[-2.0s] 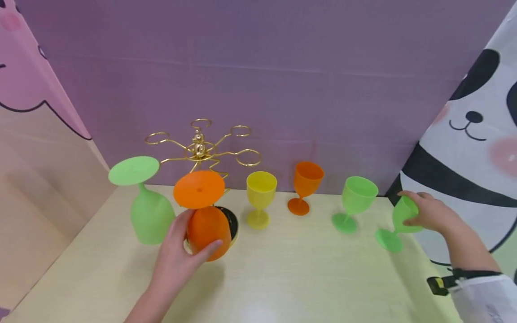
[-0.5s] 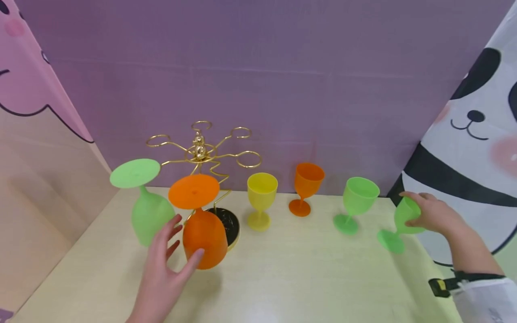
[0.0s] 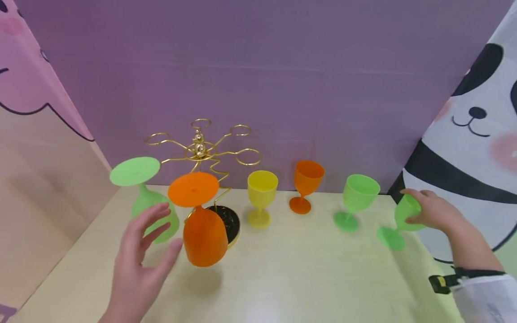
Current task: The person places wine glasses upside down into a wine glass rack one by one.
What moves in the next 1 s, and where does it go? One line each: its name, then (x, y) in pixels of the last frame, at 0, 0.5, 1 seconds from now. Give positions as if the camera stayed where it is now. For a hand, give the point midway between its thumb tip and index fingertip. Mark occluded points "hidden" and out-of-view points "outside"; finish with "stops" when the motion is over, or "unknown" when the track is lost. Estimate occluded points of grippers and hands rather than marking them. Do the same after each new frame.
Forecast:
left hand: (174, 223) (166, 146) (195, 100)

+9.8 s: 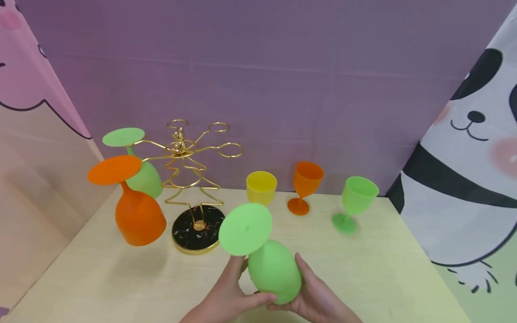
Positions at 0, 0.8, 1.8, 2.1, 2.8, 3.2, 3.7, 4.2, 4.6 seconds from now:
green plastic wine glass: (267, 259) (262, 263) (191, 223) (179, 217) (172, 204) (174, 202) (178, 201) (183, 203) hidden
left hand: (269, 262) (265, 266) (198, 227) (186, 219) (175, 203) (179, 200) (181, 197) (186, 199) unknown
right hand: (284, 253) (283, 255) (322, 215) (338, 198) (359, 178) (358, 179) (351, 187) (350, 193) unknown

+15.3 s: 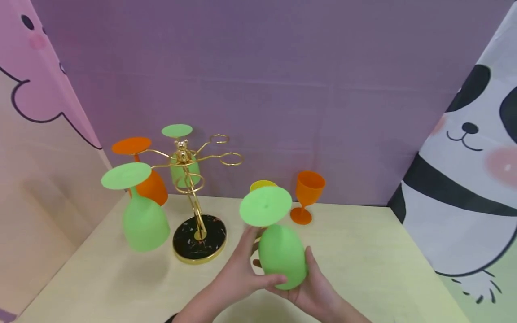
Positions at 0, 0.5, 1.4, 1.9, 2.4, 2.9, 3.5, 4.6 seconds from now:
green plastic wine glass: (279, 246) (277, 246) (273, 246) (272, 247) (245, 232) (196, 215) (171, 211) (182, 207)
left hand: (279, 246) (280, 248) (277, 250) (275, 252) (249, 239) (203, 220) (175, 214) (185, 205)
right hand: (293, 242) (291, 243) (285, 244) (284, 247) (293, 233) (312, 213) (324, 176) (303, 182)

